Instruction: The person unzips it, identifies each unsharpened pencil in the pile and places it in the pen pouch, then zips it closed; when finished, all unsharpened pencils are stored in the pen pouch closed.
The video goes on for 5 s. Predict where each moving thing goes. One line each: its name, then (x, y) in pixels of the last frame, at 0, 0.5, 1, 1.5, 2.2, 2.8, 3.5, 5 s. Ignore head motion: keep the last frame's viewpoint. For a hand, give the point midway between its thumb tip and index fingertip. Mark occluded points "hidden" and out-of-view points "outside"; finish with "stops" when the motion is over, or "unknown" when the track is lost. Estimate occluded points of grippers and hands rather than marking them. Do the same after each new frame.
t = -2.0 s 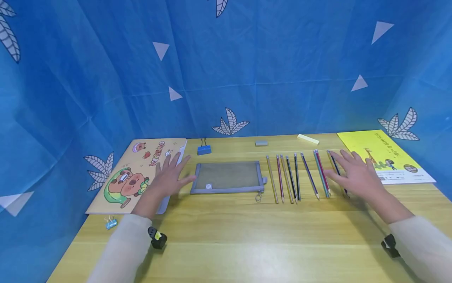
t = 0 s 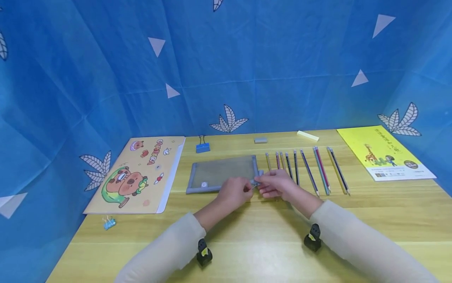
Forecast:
gray mesh zipper pen pouch: (222, 174) (227, 171) (226, 171) (228, 172) (232, 171) (232, 171) (232, 173) (218, 179)
left hand: (252, 192) (249, 189) (240, 189) (222, 190) (199, 188) (188, 185) (188, 187) (211, 174)
right hand: (258, 178) (259, 179) (259, 179) (261, 178) (267, 177) (267, 176) (268, 174) (291, 179)

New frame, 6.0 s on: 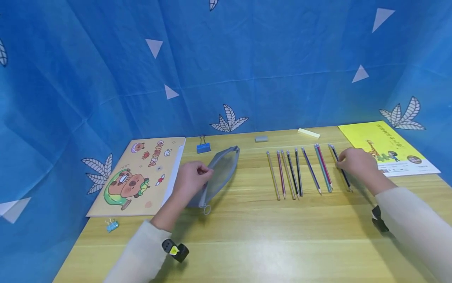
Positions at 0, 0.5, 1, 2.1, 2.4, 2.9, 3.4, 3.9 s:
gray mesh zipper pen pouch: (218, 177) (218, 177) (219, 177) (220, 178) (222, 179) (227, 181) (227, 183) (230, 184)
yellow unsharpened pencil: (338, 167) (337, 167) (333, 167) (324, 156) (298, 160) (250, 182) (238, 180) hidden
left hand: (213, 173) (214, 173) (215, 173) (216, 173) (218, 173) (225, 175) (231, 179) (232, 177)
right hand: (337, 164) (335, 165) (333, 165) (321, 152) (296, 157) (251, 179) (239, 175) (235, 183)

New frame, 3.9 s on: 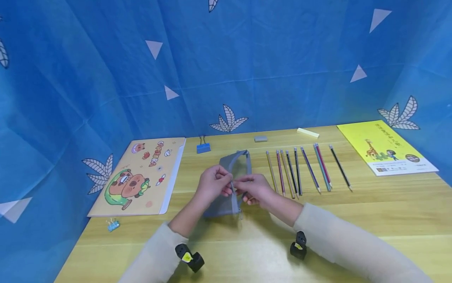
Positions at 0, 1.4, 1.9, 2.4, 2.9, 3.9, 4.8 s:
teal unsharpened pencil: (321, 167) (321, 168) (318, 170) (301, 161) (266, 159) (235, 174) hidden
right hand: (235, 182) (320, 165) (318, 168) (299, 158) (266, 157) (237, 178) (288, 159)

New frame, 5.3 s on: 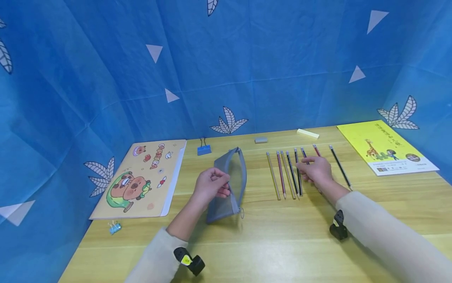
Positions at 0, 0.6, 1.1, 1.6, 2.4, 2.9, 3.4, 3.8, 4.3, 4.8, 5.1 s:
dark striped unsharpened pencil: (299, 171) (297, 173) (280, 163) (254, 161) (238, 173) hidden hidden hidden hidden hidden hidden
right hand: (299, 162) (297, 167) (283, 157) (259, 155) (240, 174) (241, 174) (275, 157) (288, 159) (284, 165) (285, 172) (287, 170)

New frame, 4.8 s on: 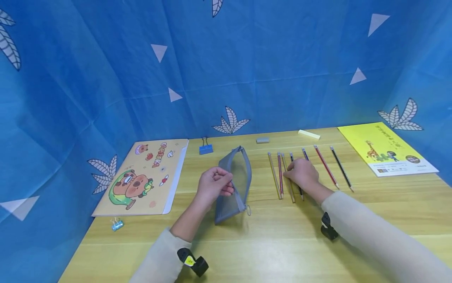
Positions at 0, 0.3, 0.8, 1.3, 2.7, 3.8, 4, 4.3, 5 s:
yellow unsharpened pencil: (288, 178) (290, 176) (279, 151) (252, 164) hidden hidden hidden hidden hidden
yellow unsharpened pencil: (275, 175) (275, 175) (275, 175) (275, 175) (275, 174) (271, 176) (268, 164) (264, 155) (246, 171)
right hand: (287, 172) (288, 169) (275, 150) (250, 167) (274, 161) (270, 168) (270, 158) (266, 152) (247, 173)

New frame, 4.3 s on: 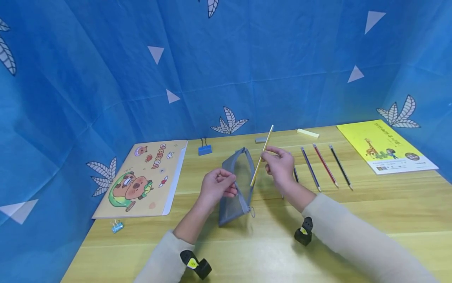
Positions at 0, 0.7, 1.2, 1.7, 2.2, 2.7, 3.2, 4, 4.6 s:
gray mesh zipper pen pouch: (237, 186) (235, 186) (235, 185) (234, 183) (234, 183) (232, 178) (236, 176) (243, 182) (249, 185)
yellow unsharpened pencil: (262, 155) (244, 171) hidden hidden hidden hidden hidden hidden hidden
left hand: (236, 177) (235, 177) (235, 176) (230, 173) (228, 172) (235, 186) (242, 203) (240, 215) (236, 223)
right hand: (264, 151) (246, 173) (247, 173) (254, 190) (250, 208) (249, 195) (244, 197) (260, 165) (272, 147)

